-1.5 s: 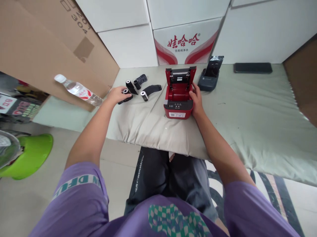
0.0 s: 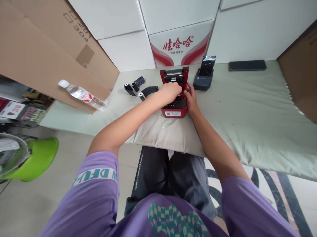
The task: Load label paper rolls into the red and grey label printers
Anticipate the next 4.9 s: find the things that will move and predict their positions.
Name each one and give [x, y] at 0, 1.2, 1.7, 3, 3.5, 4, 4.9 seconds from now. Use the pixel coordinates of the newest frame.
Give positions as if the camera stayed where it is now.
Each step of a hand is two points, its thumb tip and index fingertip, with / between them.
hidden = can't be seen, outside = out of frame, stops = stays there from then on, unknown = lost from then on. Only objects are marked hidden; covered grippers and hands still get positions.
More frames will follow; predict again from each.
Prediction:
left hand: [174, 95]/[177, 93] [174, 95]/[177, 92] [175, 99]/[177, 96] [168, 99]/[168, 101] [170, 101]/[168, 102] [168, 103]/[166, 104] [164, 92]/[168, 86]

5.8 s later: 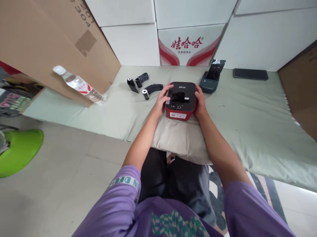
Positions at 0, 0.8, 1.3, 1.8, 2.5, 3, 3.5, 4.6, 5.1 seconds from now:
red label printer: [181, 101] [181, 101] [181, 101] [181, 101] [181, 94] [181, 69] [181, 72] stops
grey label printer: [210, 82] [210, 82] [210, 82] [210, 82] [210, 82] [210, 82] [210, 82] [190, 102] [180, 105]
left hand: [169, 97]/[174, 86] [168, 99]/[175, 90] [168, 101]/[171, 84] [168, 101]/[172, 84] [166, 87]/[169, 98] [175, 73]/[176, 64] [177, 69]/[176, 59] [177, 98]/[180, 95] [173, 103]/[179, 96]
right hand: [195, 92]/[191, 85] [195, 92]/[191, 85] [195, 92]/[192, 85] [194, 92]/[193, 85] [173, 110]/[191, 89] [175, 82]/[188, 66] [183, 77]/[188, 72] [180, 108]/[202, 92] [171, 112]/[187, 97]

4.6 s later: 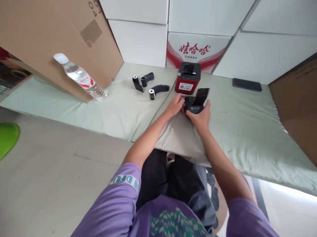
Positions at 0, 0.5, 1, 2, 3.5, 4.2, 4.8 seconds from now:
grey label printer: [194, 106] [185, 108] [186, 112] stops
left hand: [183, 101]/[186, 98] [179, 106]/[184, 99] [175, 107]/[182, 99] [176, 108]/[182, 100] [180, 105]/[183, 98] [181, 97]/[178, 103] [180, 98]/[178, 103]
right hand: [186, 111]/[207, 97] [176, 114]/[193, 100] unknown

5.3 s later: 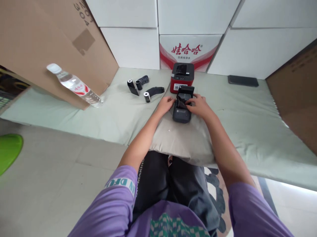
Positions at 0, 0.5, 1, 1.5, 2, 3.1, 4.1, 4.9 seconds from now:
black label paper roll: [183, 102] [185, 101] [188, 92] [175, 87] [169, 88] [168, 88] [134, 79] [149, 83]
left hand: [174, 99]/[173, 104] [175, 99]/[174, 102] [174, 96]/[174, 101] [171, 86]/[173, 86] [173, 90]/[171, 85] [170, 90]/[168, 84] [144, 78]/[136, 75] [138, 71]/[139, 66]
right hand: [186, 106]/[185, 103] [188, 104]/[186, 100] [190, 97]/[188, 90] [172, 89]/[170, 83] [168, 90]/[170, 87] [172, 93]/[174, 92] [170, 82]/[172, 77] [178, 72]/[179, 70]

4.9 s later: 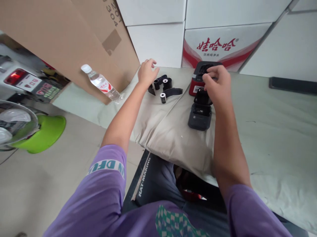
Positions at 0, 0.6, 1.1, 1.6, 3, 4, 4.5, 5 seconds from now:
black label paper roll: [151, 89] [149, 85] [189, 90] [204, 105] [202, 108] [202, 113] hidden hidden
left hand: [158, 71]/[159, 66] [147, 84]/[148, 79] [182, 84]/[184, 82] [199, 106]/[202, 100] [197, 109]/[201, 110] [194, 104]/[198, 108] [199, 107]/[200, 104] [200, 108]/[200, 104]
right hand: [202, 74]/[203, 72] [208, 71]/[210, 69] [197, 90]/[196, 90] [204, 109]/[204, 103] [203, 110]/[202, 111] [213, 97]/[207, 100] [203, 105]/[200, 103] [204, 105]/[200, 102]

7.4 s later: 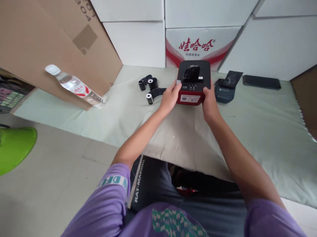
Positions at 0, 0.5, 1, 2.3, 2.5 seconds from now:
red label printer: [193, 82] [190, 113] [189, 113] [189, 118] [189, 118]
left hand: [180, 84]/[185, 81] [175, 113]/[180, 112] [174, 114]/[174, 111] [189, 104]/[192, 103] [185, 105]/[191, 105]
right hand: [201, 88]/[200, 77] [199, 124]/[202, 109] [215, 108]/[215, 97] [209, 105]/[206, 103] [207, 106]/[205, 104]

